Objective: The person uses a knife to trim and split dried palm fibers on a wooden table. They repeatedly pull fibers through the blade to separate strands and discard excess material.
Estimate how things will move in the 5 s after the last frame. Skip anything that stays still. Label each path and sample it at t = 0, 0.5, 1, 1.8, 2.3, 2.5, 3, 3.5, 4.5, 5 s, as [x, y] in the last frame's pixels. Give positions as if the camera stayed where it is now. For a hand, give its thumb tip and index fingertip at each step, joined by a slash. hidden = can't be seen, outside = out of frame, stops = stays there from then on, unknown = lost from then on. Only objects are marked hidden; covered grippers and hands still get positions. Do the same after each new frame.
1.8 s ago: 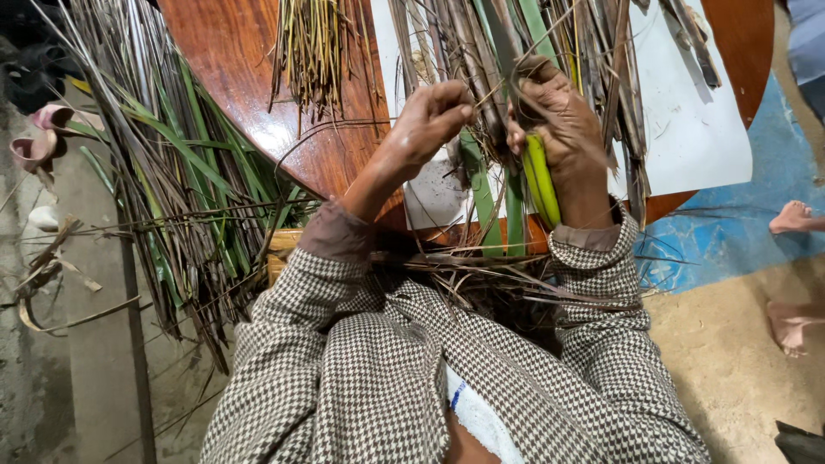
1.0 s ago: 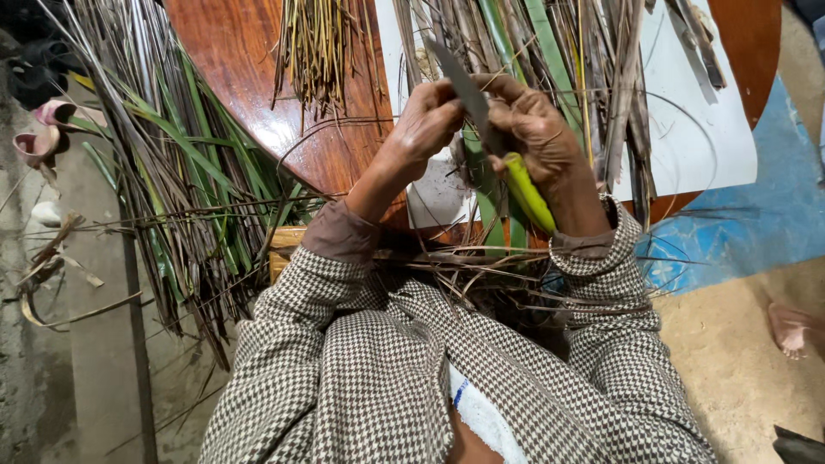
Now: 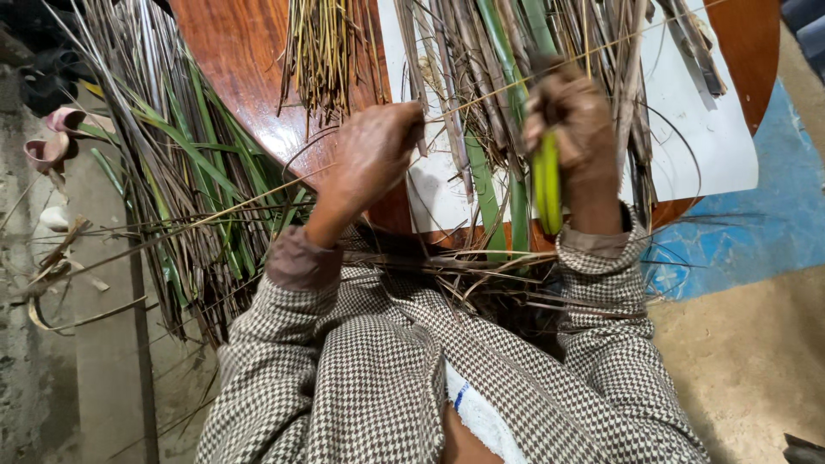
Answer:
knife with lime-green handle: [545, 135] [573, 114] [538, 127] [602, 117] [622, 92] [616, 92] [612, 111] [630, 88] [518, 138] [565, 116]
long dried brown palm leaflet: hidden hidden hidden hidden hidden hidden [596, 52] [600, 77] [486, 80] [473, 32]
left hand: [411, 133]/[416, 130] [283, 6]/outside outside [376, 80]/[376, 71] [420, 143]/[416, 119] [419, 142]/[418, 119] [417, 141]/[417, 117] [417, 141]/[418, 117] [480, 113]/[478, 113] [423, 133]/[442, 113]
right hand: [547, 74]/[538, 57] [589, 59]/[571, 47] [541, 84]/[540, 59] [608, 96]/[608, 76] [627, 50]/[635, 11] [595, 65]/outside [610, 82]/[615, 40] [612, 60]/[659, 11] [492, 98]/[505, 83] [568, 39]/[546, 41]

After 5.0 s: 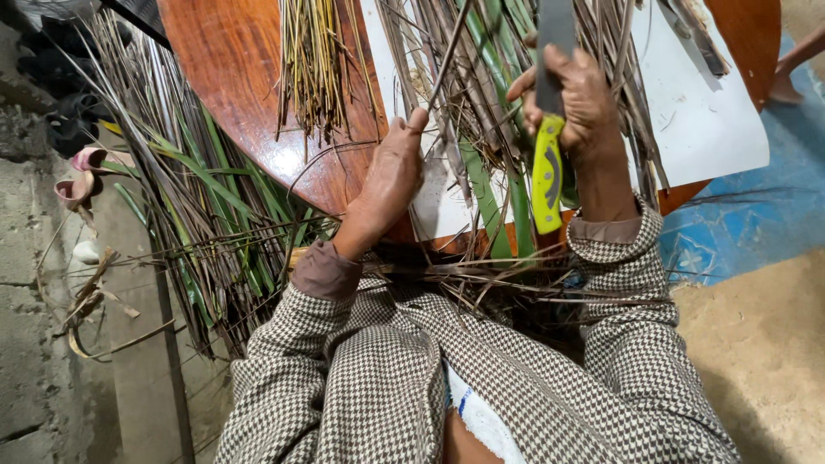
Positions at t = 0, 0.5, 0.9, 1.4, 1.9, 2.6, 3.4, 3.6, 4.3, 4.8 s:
knife with lime-green handle: [550, 119] [502, 158] [496, 178] [490, 186] [489, 187] [488, 185] [475, 187] [488, 178] [465, 179] [466, 159]
long dried brown palm leaflet: [452, 45] [461, 31] [452, 42] [463, 40] [460, 44] [458, 41] [439, 45] [435, 49] [420, 46] [464, 60]
left hand: [414, 147]/[429, 126] [397, 124]/[404, 95] [401, 92]/[395, 83] [402, 90]/[396, 85] [394, 89]/[394, 93] [390, 92]/[395, 87] [387, 101]/[392, 105] [383, 101]/[388, 101] [370, 107]/[382, 103] [421, 118]/[418, 121]
right hand: [544, 44]/[524, 47] [479, 108]/[464, 73] [465, 137]/[448, 89] [460, 142]/[441, 96] [457, 146]/[436, 100] [456, 147]/[434, 101] [446, 142]/[436, 127] [445, 139]/[429, 129] [438, 133]/[426, 122] [439, 113]/[430, 99]

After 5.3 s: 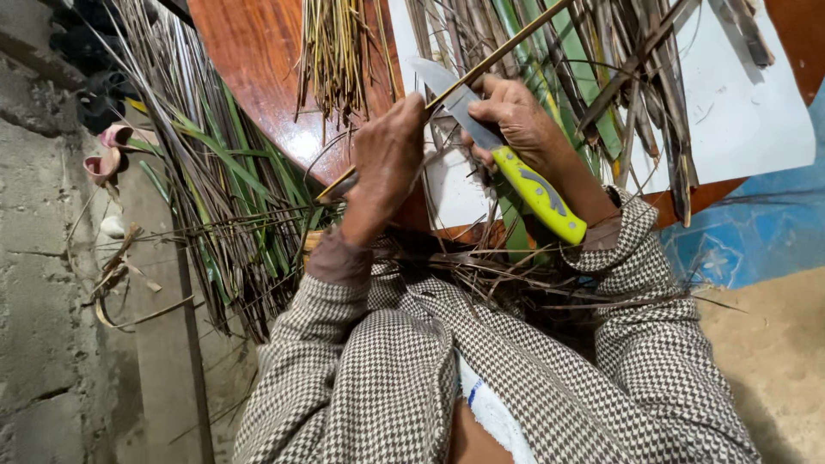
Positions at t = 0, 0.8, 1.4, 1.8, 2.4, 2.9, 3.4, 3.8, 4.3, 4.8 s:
knife with lime-green handle: [499, 151] [506, 139] [501, 148] [529, 116] [500, 148] [502, 154] [537, 124] [503, 144] [497, 158] [514, 138]
long dried brown palm leaflet: [496, 55] [479, 81] [462, 90] [436, 96] [445, 97] [422, 118] [345, 180] [350, 175] [357, 188] [326, 200]
left hand: [417, 113]/[415, 121] [404, 119]/[402, 118] [412, 123]/[420, 116] [350, 142]/[346, 157] [431, 104]/[434, 98] [427, 114]/[432, 111] [361, 171]/[355, 174] [402, 148]/[397, 141] [421, 135]/[419, 144] [368, 178]/[369, 168]
right hand: [470, 103]/[458, 97] [492, 86]/[487, 84] [479, 96]/[469, 95] [526, 65]/[523, 48] [486, 96]/[481, 79] [480, 106]/[469, 89] [528, 72]/[526, 56] [496, 93]/[488, 82] [474, 112]/[469, 102] [499, 90]/[496, 90]

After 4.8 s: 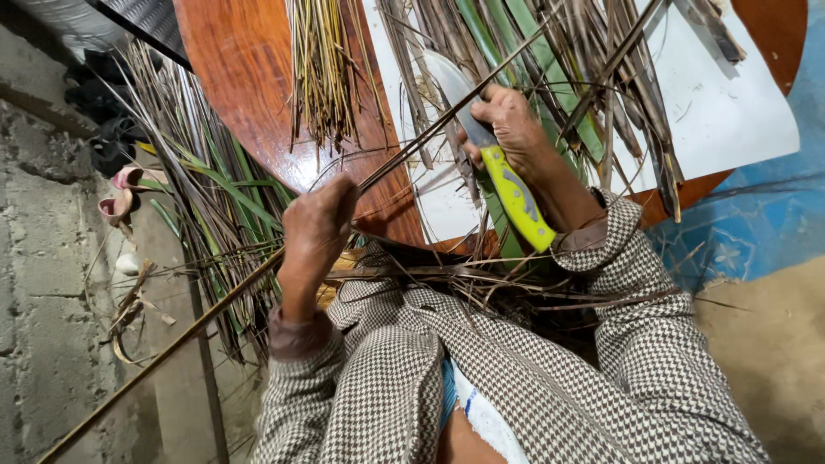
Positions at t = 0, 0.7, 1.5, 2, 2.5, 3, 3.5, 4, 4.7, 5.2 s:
knife with lime-green handle: [490, 148] [504, 135] [488, 160] [554, 104] [483, 165] [561, 104] [489, 159] [527, 115] [497, 147] [508, 130]
long dried brown palm leaflet: [316, 222] [344, 177] [439, 87] [420, 117] [430, 93] [425, 106] [457, 83] [462, 78] [488, 48] [492, 42]
left hand: [355, 197]/[355, 188] [336, 181]/[335, 182] [407, 121]/[408, 123] [377, 143]/[376, 155] [404, 117]/[398, 121] [358, 149]/[350, 157] [409, 123]/[406, 120] [364, 158]/[361, 153] [388, 140]/[394, 135] [394, 175]/[399, 164]
right hand: [470, 105]/[468, 104] [493, 88]/[482, 82] [459, 113]/[442, 89] [551, 42]/[549, 38] [452, 121]/[438, 94] [560, 44]/[563, 36] [465, 109]/[453, 92] [517, 63]/[503, 37] [477, 95]/[465, 72] [492, 80]/[481, 64]

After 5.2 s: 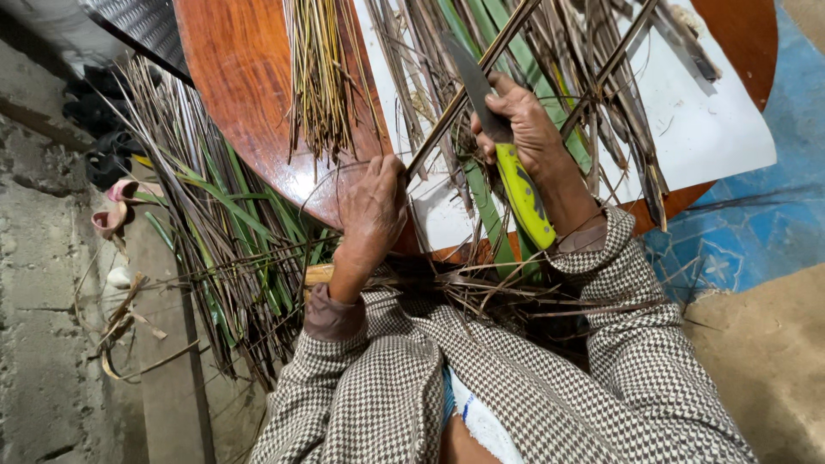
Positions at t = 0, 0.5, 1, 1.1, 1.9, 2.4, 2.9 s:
knife with lime-green handle: [503, 144] [511, 144] [495, 157] [495, 161] [497, 161] stops
long dried brown palm leaflet: [487, 62] [455, 55] [455, 58] [456, 58] [483, 57] [482, 85] [479, 75]
left hand: [392, 187]/[398, 176] [387, 148]/[400, 135] [397, 151]/[407, 130] [398, 151]/[409, 130] [429, 156]/[430, 139] [379, 200]/[395, 164] [409, 173]/[400, 173]
right hand: [488, 97]/[477, 82] [519, 77]/[489, 71] [480, 102]/[480, 98] [472, 108]/[477, 89] [475, 122]/[469, 102] [484, 115]/[480, 102] [484, 123]/[470, 102]

